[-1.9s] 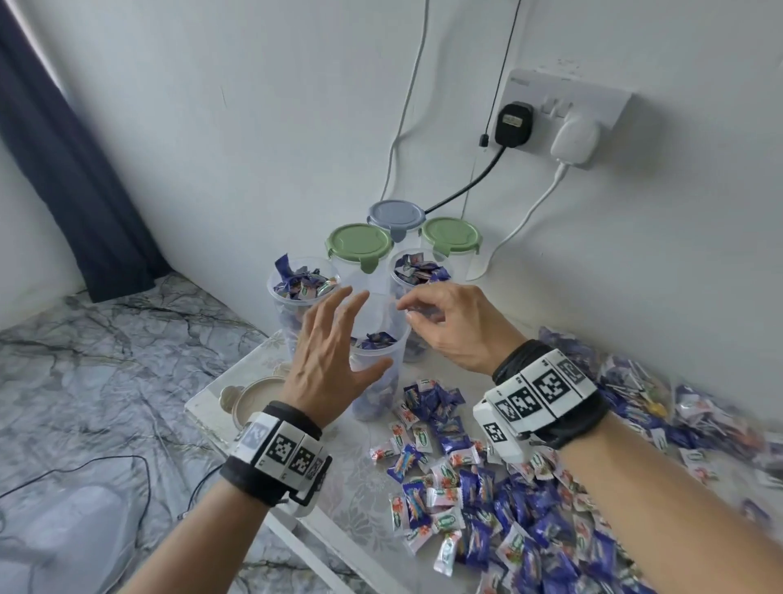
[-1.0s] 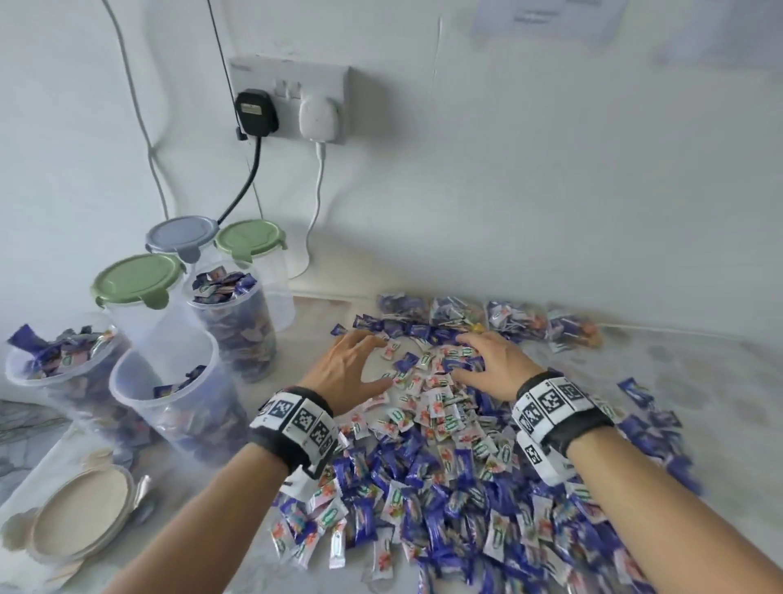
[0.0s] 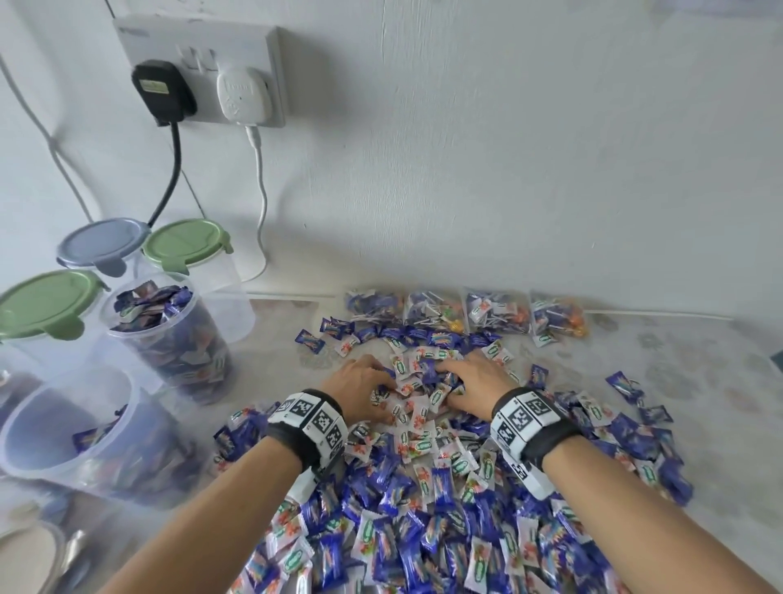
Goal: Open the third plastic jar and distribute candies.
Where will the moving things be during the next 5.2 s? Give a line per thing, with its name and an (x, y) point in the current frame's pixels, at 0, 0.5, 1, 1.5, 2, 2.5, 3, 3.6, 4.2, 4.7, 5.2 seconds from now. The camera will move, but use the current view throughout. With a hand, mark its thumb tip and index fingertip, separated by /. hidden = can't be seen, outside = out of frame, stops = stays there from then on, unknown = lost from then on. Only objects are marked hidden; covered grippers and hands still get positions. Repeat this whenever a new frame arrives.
handful of wrapped candies: (387, 392) (393, 401) (374, 387) (293, 369) (92, 374) (99, 402) (59, 439) hidden hidden hidden hidden
handful of wrapped candies: (445, 381) (455, 384) (461, 371) (391, 348) (275, 344) (241, 357) (208, 352) (43, 401) (63, 438) hidden hidden
left hand: (395, 416)/(396, 382) (399, 425)/(401, 386) (383, 397)/(384, 379) (307, 383)/(311, 360) (131, 387)/(128, 367) (109, 416)/(112, 398) (101, 439)/(81, 380) (115, 464)/(21, 398) (110, 466)/(12, 398) (125, 460)/(28, 400) (330, 574)/(312, 465)
right hand: (447, 398)/(436, 366) (455, 401)/(442, 379) (456, 380)/(450, 371) (379, 361)/(375, 353) (261, 361)/(257, 353) (230, 379)/(225, 369) (192, 377)/(186, 368) (31, 427)/(17, 417) (38, 444)/(14, 442) (125, 409)/(119, 396) (373, 496)/(369, 441)

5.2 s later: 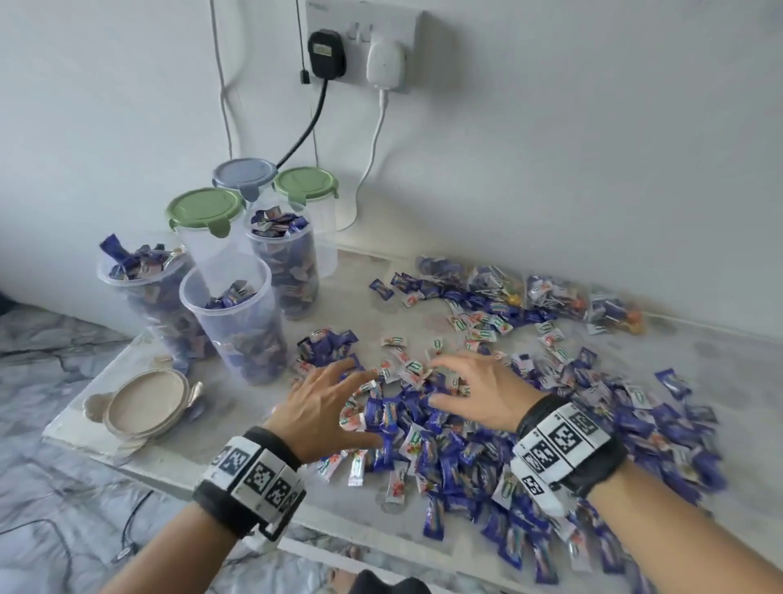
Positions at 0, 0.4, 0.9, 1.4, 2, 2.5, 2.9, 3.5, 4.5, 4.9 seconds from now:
handful of blue wrapped candies: hidden hidden (398, 406) (395, 388) (375, 351) (280, 270) (235, 274) (220, 295) hidden hidden
handful of wrapped candies: hidden hidden (487, 417) (499, 395) (483, 360) (409, 306) (374, 307) (339, 275) (215, 283) (220, 294)
left hand: (389, 443)/(379, 372) (404, 474)/(418, 391) (403, 427)/(417, 390) (392, 398)/(410, 373) (384, 358)/(391, 346) (290, 280)/(296, 261) (243, 283)/(248, 266) (252, 317)/(217, 259) (247, 323)/(181, 262) (251, 325)/(182, 266)
right hand: (429, 399)/(429, 363) (471, 491)/(467, 403) (485, 430)/(470, 397) (494, 403)/(489, 391) (472, 365)/(468, 355) (400, 313)/(394, 309) (365, 316)/(361, 311) (327, 286)/(326, 280) (204, 279)/(192, 275) (232, 290)/(206, 291)

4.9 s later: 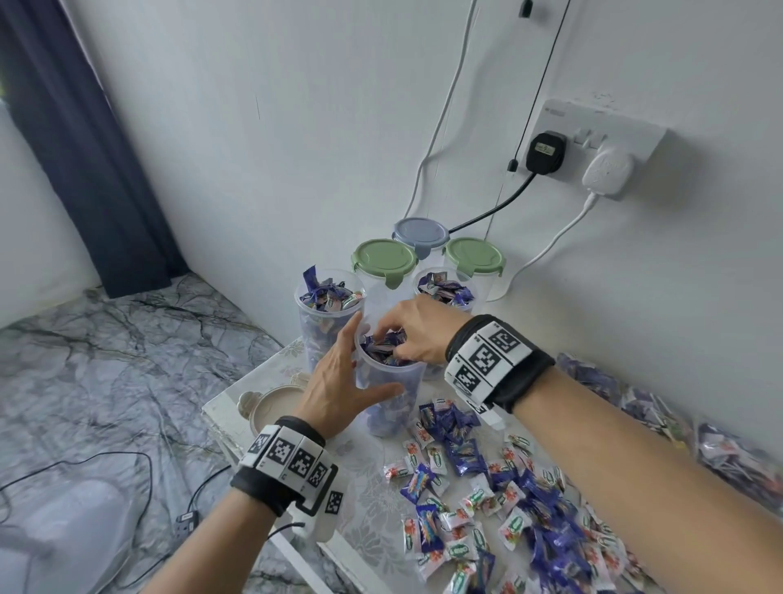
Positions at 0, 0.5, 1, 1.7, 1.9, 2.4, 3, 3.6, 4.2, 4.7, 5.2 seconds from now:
handful of white wrapped candies: hidden hidden hidden hidden hidden hidden (593, 521) (587, 460) (450, 335) (401, 337) (393, 349)
handful of blue wrapped candies: hidden hidden hidden hidden hidden hidden outside (760, 576) (609, 454) (554, 424) (519, 379)
left hand: (406, 387)/(362, 310) (404, 388)/(363, 311) (409, 386)/(399, 322) (590, 537)/(584, 466) outside/(632, 516) outside/(637, 522) (607, 563)/(616, 530) (608, 493)/(607, 472) (475, 363)/(471, 344) (418, 349)/(417, 334) (423, 385)/(401, 318)
right hand: (398, 347)/(375, 340) (384, 358)/(374, 351) (427, 324)/(416, 316) (670, 531)/(677, 494) outside/(738, 552) outside outside (747, 580)/(739, 549) (593, 463)/(589, 449) (541, 434)/(544, 425) (506, 390)/(508, 386)

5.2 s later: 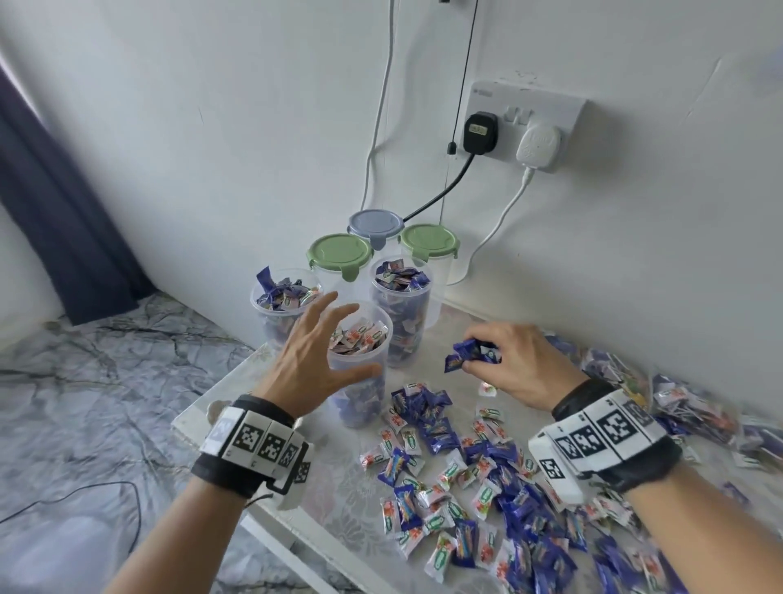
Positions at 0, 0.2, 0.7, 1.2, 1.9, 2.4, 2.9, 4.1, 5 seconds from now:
handful of blue wrapped candies: (473, 353) (421, 312) (338, 310) (344, 335) (344, 335) (344, 335) hidden hidden hidden
left hand: (382, 370)/(358, 309) (372, 368)/(329, 294) (373, 371)/(313, 293) (371, 368)/(309, 292) (373, 369)/(312, 289) (371, 367)/(321, 294) (469, 404)/(468, 367) (532, 527)/(552, 461) (529, 457)/(533, 441)
right hand: (463, 365)/(464, 360) (413, 325)/(413, 320) (335, 324)/(337, 318) (334, 321)/(318, 294) (346, 340)/(337, 337) (351, 314)/(342, 316) (500, 381)/(493, 368) (622, 549)/(631, 473) (665, 511)/(649, 485)

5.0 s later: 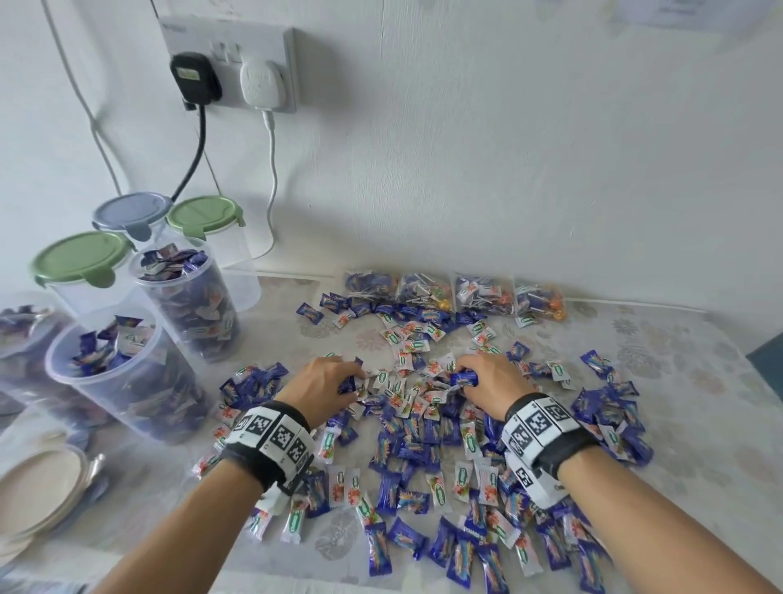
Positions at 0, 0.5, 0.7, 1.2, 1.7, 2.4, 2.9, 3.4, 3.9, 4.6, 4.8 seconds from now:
handful of wrapped candies: (352, 383) (311, 353) (260, 335) (106, 328) (101, 339) (77, 355) hidden hidden hidden hidden hidden
handful of blue wrapped candies: (464, 378) (434, 371) (400, 365) (308, 339) (279, 336) (108, 290) (94, 331) (112, 307) (216, 320) hidden hidden
left hand: (359, 391)/(362, 375) (327, 362)/(328, 341) (279, 349)/(280, 325) (128, 335)/(122, 311) (138, 346)/(125, 325) (134, 377)/(27, 310) (108, 374)/(18, 310) (103, 370)/(36, 308) (101, 370)/(40, 307) (124, 382)/(40, 314) (121, 382)/(34, 314)
right hand: (470, 385)/(458, 370) (435, 377)/(426, 368) (403, 371)/(396, 369) (312, 346)/(298, 340) (282, 346)/(266, 340) (107, 306)/(88, 300) (104, 336)/(64, 329) (95, 323)/(86, 309) (199, 341)/(194, 334) (170, 320)/(165, 309) (87, 345)/(55, 325)

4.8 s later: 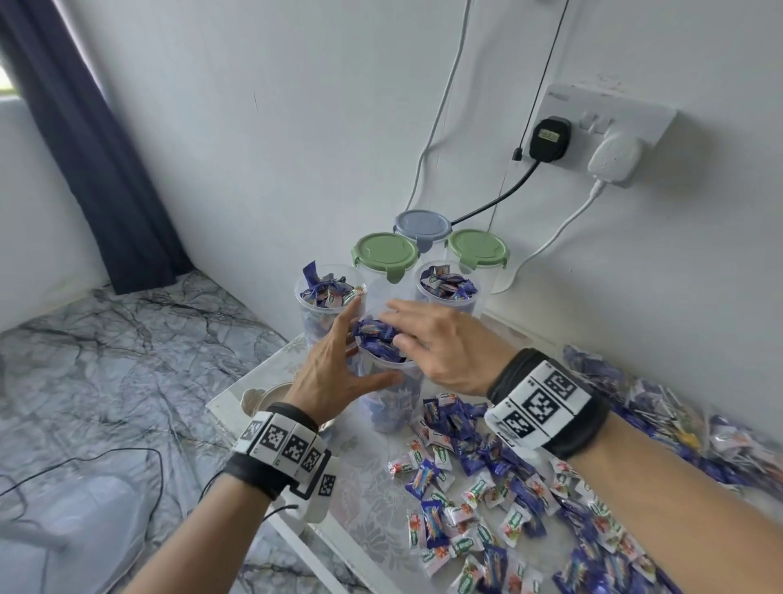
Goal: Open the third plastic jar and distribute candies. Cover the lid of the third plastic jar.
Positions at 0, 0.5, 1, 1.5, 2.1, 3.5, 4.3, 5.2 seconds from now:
open clear plastic jar with candies: (390, 382) (390, 382) (390, 382) (390, 382) (390, 382) (393, 369) (427, 296) (386, 250)
empty clear jar with green lid: (385, 280) (385, 280) (385, 280) (385, 280) (385, 280) (391, 279) (363, 210) (239, 221)
left hand: (404, 377)/(363, 292) (401, 377)/(363, 293) (402, 378)/(363, 292) (402, 378)/(361, 290) (401, 378)/(361, 293) (399, 283)/(391, 241) (372, 180)/(349, 106) (253, 201)/(199, 117)
right hand: (397, 337)/(380, 309) (391, 345)/(376, 330) (390, 335)/(390, 322) (395, 334)/(379, 314) (392, 340)/(374, 334) (386, 378)/(399, 303) (428, 269)/(449, 190) (368, 224)/(380, 186)

